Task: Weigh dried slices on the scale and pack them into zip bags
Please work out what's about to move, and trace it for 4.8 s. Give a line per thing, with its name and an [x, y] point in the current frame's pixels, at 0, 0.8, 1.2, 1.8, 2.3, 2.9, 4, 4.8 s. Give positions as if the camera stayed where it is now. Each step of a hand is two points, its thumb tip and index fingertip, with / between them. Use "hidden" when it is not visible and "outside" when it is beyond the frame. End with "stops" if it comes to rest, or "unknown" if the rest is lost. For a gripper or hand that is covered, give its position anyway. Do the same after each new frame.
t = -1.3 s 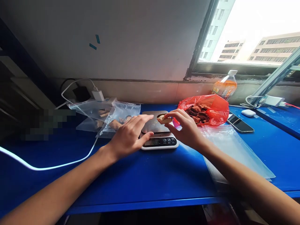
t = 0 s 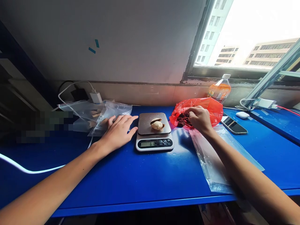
flat brown dried slice: hidden hidden hidden hidden [184, 116] [154, 118] stops
left hand: [135, 126]/[138, 118] [132, 123]/[135, 117] [133, 123]/[135, 118] [134, 125]/[136, 120] [134, 122]/[136, 120] [136, 125]/[138, 123] [134, 128]/[135, 119] [132, 135]/[136, 127]
right hand: [191, 113]/[185, 115] [182, 120]/[181, 118] [187, 114]/[182, 112] [179, 124]/[182, 125] [184, 118]/[184, 120] [180, 107]/[177, 109] [204, 112]/[207, 117] unknown

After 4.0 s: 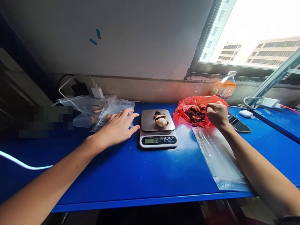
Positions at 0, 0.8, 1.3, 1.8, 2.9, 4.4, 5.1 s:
clear zip bag: [222, 155] [222, 155] [222, 155] [222, 155] hidden [137, 180] [148, 186]
left hand: [137, 125]/[138, 115] [135, 132]/[138, 123] [133, 130]/[136, 121] [131, 126]/[134, 118] [133, 129]/[137, 120] [150, 149]/[160, 155] [153, 153]/[161, 164]

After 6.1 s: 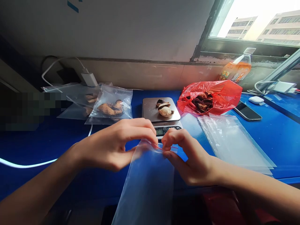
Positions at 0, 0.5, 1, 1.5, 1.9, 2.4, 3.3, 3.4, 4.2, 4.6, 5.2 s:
pale round dried slice: [165, 111] [165, 111] [165, 111] [165, 125] [159, 162] [150, 173] [142, 160] [142, 156] [142, 166] [145, 184] [144, 183]
flat brown dried slice: [161, 103] [161, 103] [161, 103] [161, 103] [161, 103] [159, 102] [158, 162] [158, 159] [158, 171] [160, 194] [157, 194]
clear zip bag: [148, 187] [159, 189] [159, 186] [157, 184] [151, 179] [147, 183] [144, 159] [145, 156] [146, 167] [148, 179] [145, 182]
left hand: [146, 145]/[154, 153] [147, 162]/[144, 163] [141, 148]/[149, 155] [149, 143]/[151, 149] [149, 135]/[152, 141] [148, 136]/[150, 141] [141, 118]/[143, 116] [142, 116]/[143, 112] [148, 122]/[142, 113] [159, 135]/[152, 125] [160, 133]/[154, 133]
right hand: [167, 154]/[168, 151] [164, 149]/[165, 149] [170, 120]/[170, 105] [168, 131]/[165, 120] [166, 110]/[164, 95] [165, 105]/[160, 104] [175, 106]/[184, 121] [181, 99]/[187, 117] [179, 107]/[186, 122] [160, 139]/[161, 126] [161, 140]/[161, 130]

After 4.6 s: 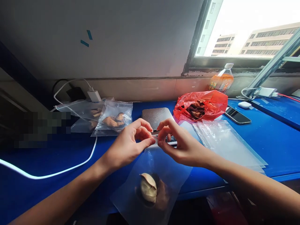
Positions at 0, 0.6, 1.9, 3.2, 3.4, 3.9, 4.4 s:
pale round dried slice: [148, 187] [147, 188] [103, 112] stops
flat brown dried slice: [162, 195] [160, 197] [108, 118] stops
clear zip bag: [151, 181] [148, 184] [97, 112] [102, 113] stops
orange-brown dried slice: hidden hidden hidden [184, 104] [178, 108] [173, 115] [167, 116]
left hand: [158, 142]/[151, 133] [159, 140]/[153, 140] [110, 90]/[105, 87] [142, 131]/[150, 130] [170, 147]/[171, 138] [170, 143]/[178, 135] [188, 171]/[194, 167]
right hand: [159, 145]/[159, 133] [160, 146]/[159, 136] [200, 104]/[199, 106] [185, 104]/[184, 103] [180, 109]/[180, 107] [175, 116]/[174, 114] [169, 117]/[169, 113]

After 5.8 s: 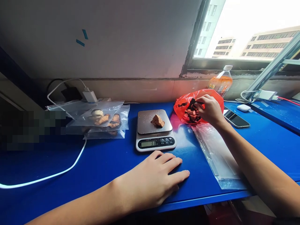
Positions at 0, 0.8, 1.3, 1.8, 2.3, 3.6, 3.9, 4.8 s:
dark dried slice: [192, 103] [200, 101] [191, 101] [156, 115] stops
clear zip bag: [220, 153] [220, 153] [220, 153] [220, 153] [220, 153] [220, 153] [226, 152] [181, 178]
left hand: [179, 186]/[190, 177] [178, 190]/[190, 177] [178, 189]/[189, 177] [178, 190]/[187, 178] [178, 187]/[189, 176] [179, 189]/[190, 177] [179, 190]/[190, 177] [152, 148]/[164, 146]
right hand: [196, 104]/[194, 104] [199, 105]/[196, 103] [189, 105]/[188, 102] [160, 113]/[157, 112] [206, 102]/[201, 100] [209, 127]/[211, 125] [210, 127]/[214, 128] [172, 146]/[173, 151]

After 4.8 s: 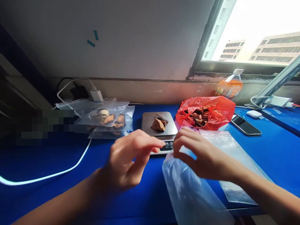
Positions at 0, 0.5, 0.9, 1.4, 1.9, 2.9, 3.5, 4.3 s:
orange-brown dried slice: [157, 125] [157, 125] [157, 125] [157, 125] [157, 125] [157, 125] [162, 128] [162, 144]
dark dried slice: [162, 119] [162, 119] [162, 119] [162, 119] [162, 119] [159, 119] [158, 123] [151, 136]
clear zip bag: [192, 191] [175, 178] [171, 182] [167, 197] [154, 199] [151, 201] [148, 204] [151, 199]
left hand: [159, 154]/[173, 153] [154, 162]/[161, 170] [148, 159]/[153, 169] [152, 178]/[141, 184] [152, 166]/[152, 173] [142, 176]/[137, 178] [142, 162]/[138, 165] [141, 153]/[138, 158]
right hand: [179, 152]/[180, 157] [169, 158]/[170, 166] [168, 167]/[172, 174] [166, 170]/[171, 173] [163, 189]/[164, 180] [157, 128]/[157, 121] [165, 132]/[159, 125] [160, 152]/[154, 145]

